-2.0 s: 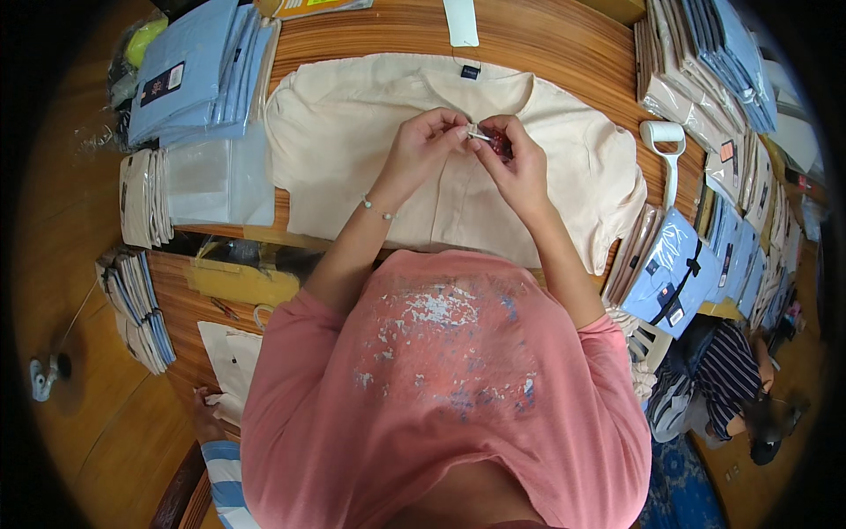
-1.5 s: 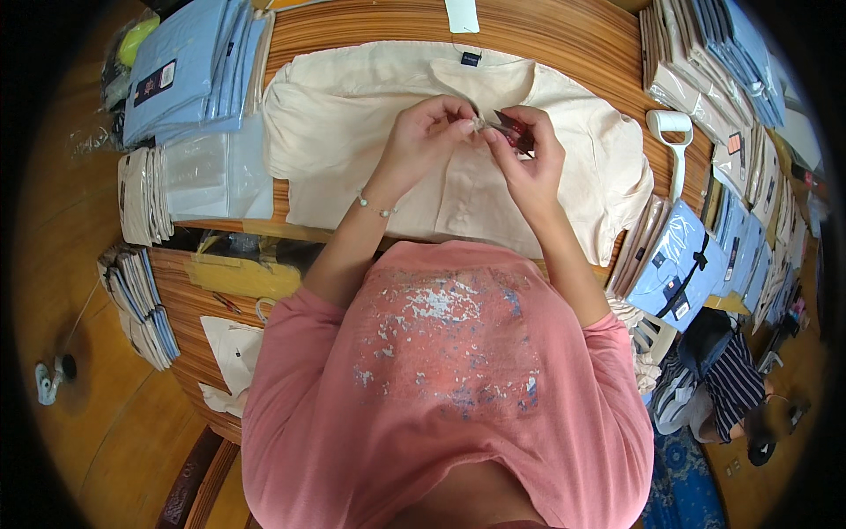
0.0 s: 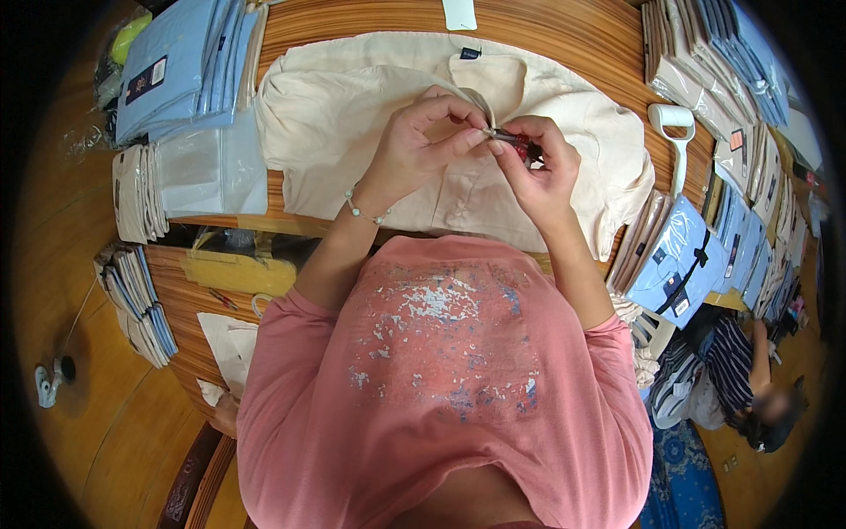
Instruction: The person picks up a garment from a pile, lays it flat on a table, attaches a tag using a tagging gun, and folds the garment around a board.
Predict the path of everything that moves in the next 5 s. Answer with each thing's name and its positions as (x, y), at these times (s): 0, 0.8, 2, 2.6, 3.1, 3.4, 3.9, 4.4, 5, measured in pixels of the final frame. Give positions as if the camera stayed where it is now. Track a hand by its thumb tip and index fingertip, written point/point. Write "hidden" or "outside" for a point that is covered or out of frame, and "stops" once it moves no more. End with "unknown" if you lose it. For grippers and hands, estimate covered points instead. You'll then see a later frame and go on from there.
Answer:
red thread snips: (518, 143) (521, 128) (527, 140) (516, 125) (513, 116) (519, 119) (505, 135) (506, 136) (522, 128)
left hand: (476, 136)/(477, 127) (470, 118)/(475, 109) (484, 128)/(481, 119) (479, 122)/(473, 112) (482, 131)/(478, 121) (475, 123)/(474, 116) (478, 120)/(479, 112) stops
right hand: (487, 142)/(506, 130) (489, 128)/(514, 111) (503, 131)/(510, 125) (485, 127)/(482, 123) (490, 121)/(487, 125) (496, 122)/(509, 106) (486, 138)/(502, 124) (490, 135)/(502, 121) (493, 129)/(506, 113)

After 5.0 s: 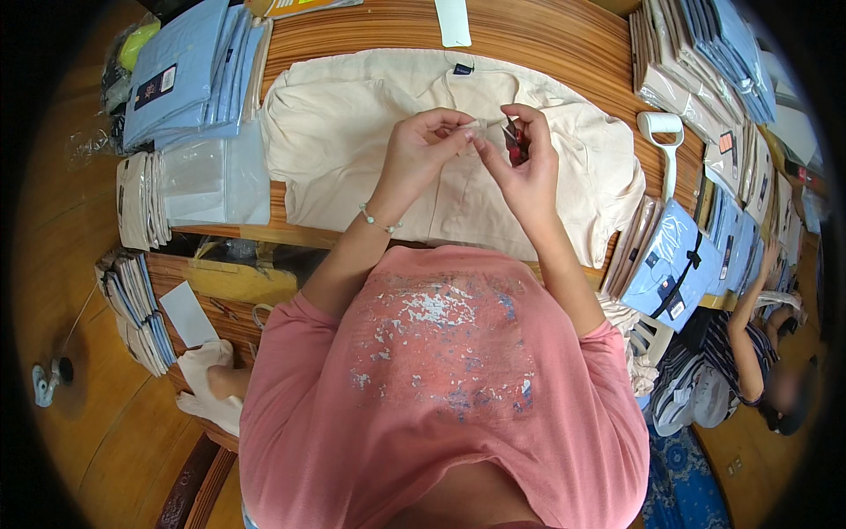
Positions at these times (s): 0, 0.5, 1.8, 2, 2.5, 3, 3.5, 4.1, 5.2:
cream button-front shirt: (456, 163) (458, 159) (459, 162) (462, 162) (463, 158) (455, 158) (455, 158) (455, 158) (585, 419)
red thread snips: (514, 139) (521, 145) (505, 150) (508, 150) (513, 143) (639, 130) hidden hidden hidden
white lint roller: (664, 140) (664, 140) (664, 140) (664, 140) (664, 140) (664, 140) (668, 142) (683, 151) (674, 147)
left hand: (472, 134)/(475, 124) (465, 126)/(468, 122) (476, 138)/(482, 132) (473, 135)/(479, 129) (473, 134)/(477, 122) (459, 119)/(451, 74) outside (348, 330)/(409, 315) (669, 363)/(642, 325)
right hand: (487, 141)/(499, 125) (499, 142)/(505, 129) (503, 145)/(492, 133) (503, 144)/(496, 134) (501, 146)/(509, 132) (622, 139)/(638, 121) (662, 150)/(666, 144) (647, 135)/(659, 120) outside

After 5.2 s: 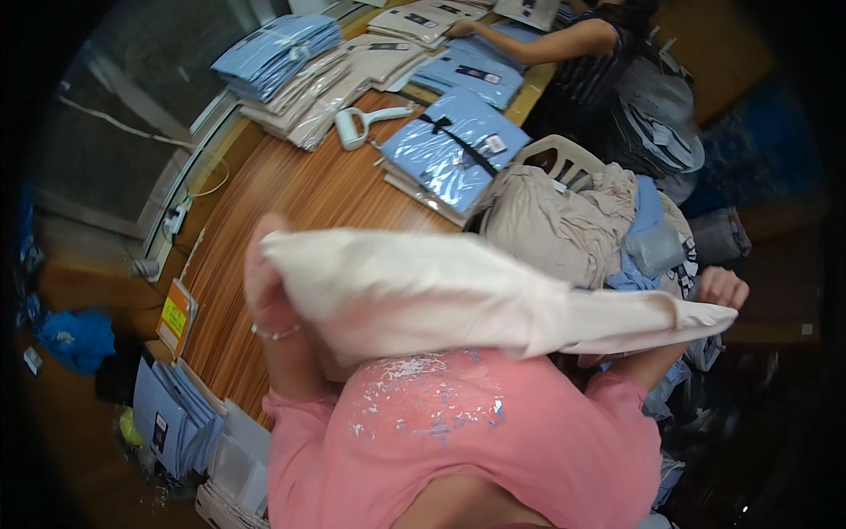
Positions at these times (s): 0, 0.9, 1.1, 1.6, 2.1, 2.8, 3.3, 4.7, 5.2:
cream long-sleeve top with navy tag: hidden (587, 313) (595, 270) (445, 219) (242, 115) (244, 282) (255, 289) (282, 308) (274, 306)
left hand: (260, 253)/(288, 254) (528, 263)/(523, 260) (540, 254)/(536, 257) (230, 261)/(228, 260) (61, 224)/(68, 194) (256, 355)/(237, 356) (295, 390)/(291, 402) (259, 367)/(242, 368) (232, 383)/(221, 383)
right hand: (735, 317)/(727, 315) (652, 336)/(651, 332) (680, 307)/(678, 307) (637, 157)/(631, 136) outside (297, 254)/(290, 256) (351, 239)/(336, 235) (384, 250)/(368, 230) (306, 190)/(300, 186)

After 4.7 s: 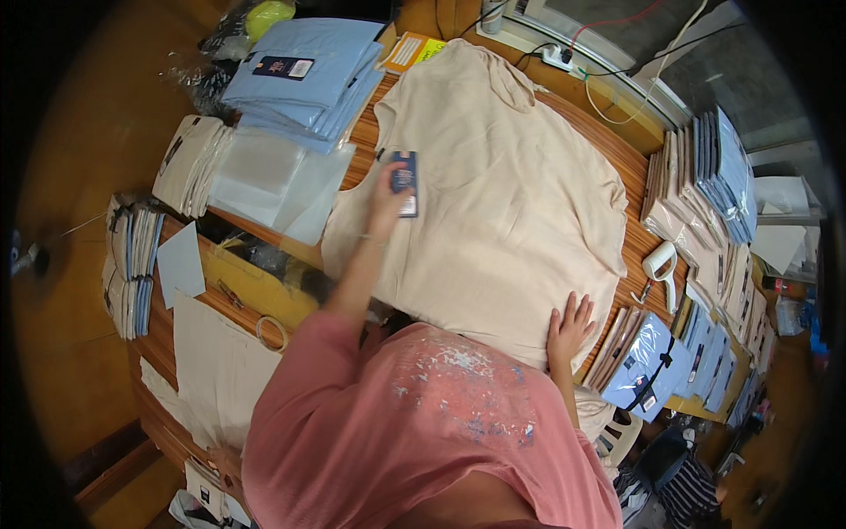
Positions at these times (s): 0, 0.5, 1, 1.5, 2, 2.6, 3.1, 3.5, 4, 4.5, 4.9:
cream long-sleeve top with navy tag: (489, 212) (496, 209) (501, 189) (503, 194) (511, 197) (508, 199) (513, 197) (500, 197) (495, 197) (504, 212) (500, 215)
left hand: (412, 189)/(404, 166) (387, 159)/(381, 142) (402, 101)/(394, 89) (405, 83)/(400, 81) (450, 90)/(450, 85) (437, 76)/(441, 77) (435, 111)/(429, 92) (404, 132)/(406, 119) (393, 183)/(371, 167) (390, 178)/(390, 160) (379, 170)/(370, 155)
right hand: (556, 312)/(574, 294) (610, 225)/(612, 216) (633, 163)/(644, 151) (619, 170)/(632, 164) (619, 170)/(631, 164) unknown

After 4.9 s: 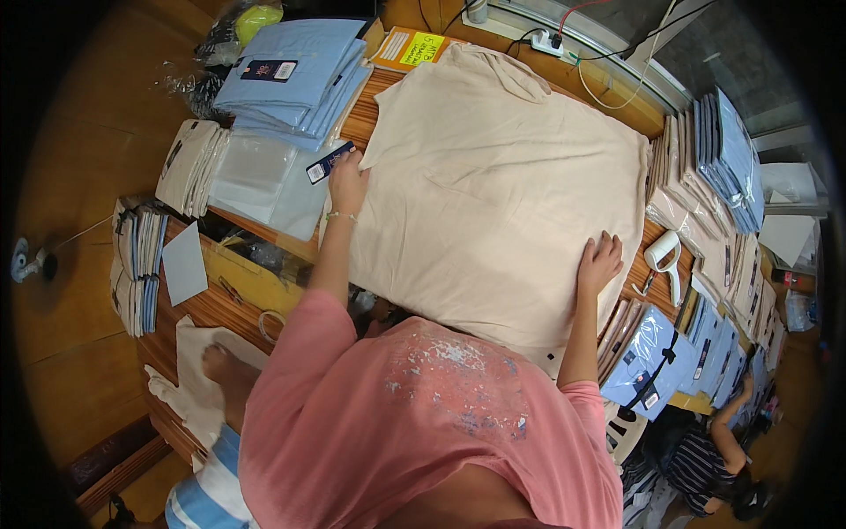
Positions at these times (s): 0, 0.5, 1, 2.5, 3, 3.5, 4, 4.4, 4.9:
cream long-sleeve top with navy tag: (492, 205) (491, 204) (495, 197) (480, 211) (490, 213) (484, 208) (486, 204) (474, 209) (492, 203)
left hand: (369, 165)/(359, 151) (357, 156)/(347, 150) (391, 117)/(386, 102) (329, 197)/(322, 196) (325, 185)/(321, 188) (319, 181)/(314, 181) (316, 180)/(315, 178) (311, 182)/(311, 177) (384, 99)/(383, 90)

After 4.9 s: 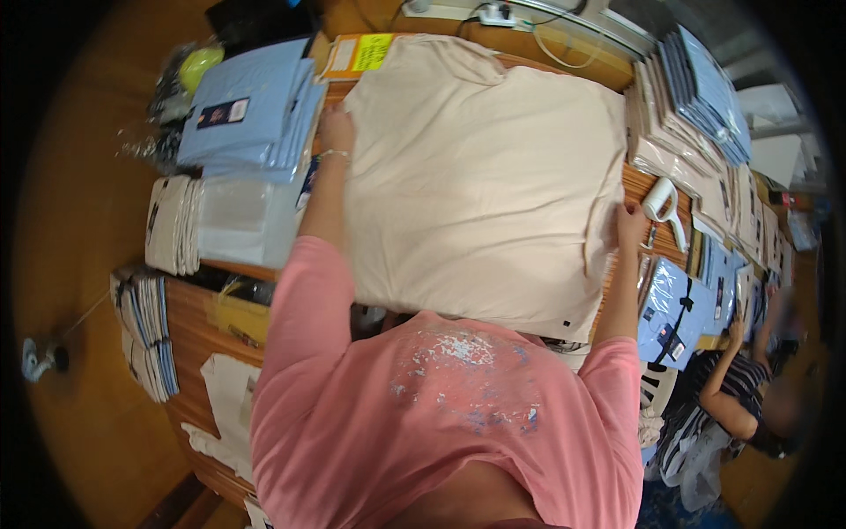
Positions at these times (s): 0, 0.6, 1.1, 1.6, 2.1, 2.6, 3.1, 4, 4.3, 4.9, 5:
cream long-sleeve top with navy tag: (478, 192) (495, 177) (499, 172) (501, 189) (493, 206) (490, 220) (476, 223) (436, 205) stops
left hand: (347, 112)/(343, 104) (343, 102)/(343, 94) (376, 107)/(369, 89) (362, 155)/(356, 137) (365, 155)/(360, 137) (318, 235)/(305, 231) (298, 237)/(294, 235) (323, 253)/(299, 244) (264, 251)/(247, 246) (219, 234)/(214, 232) (220, 234)/(213, 231)
right hand: (620, 203)/(625, 208) (630, 211)/(633, 210) (622, 186)/(624, 178) (613, 245)/(620, 245) (589, 309)/(608, 305) (594, 339)/(594, 339) (590, 364)/(595, 357) (577, 251)/(602, 231) (579, 243)/(599, 225) (556, 234)/(565, 211) (523, 239)/(524, 211)

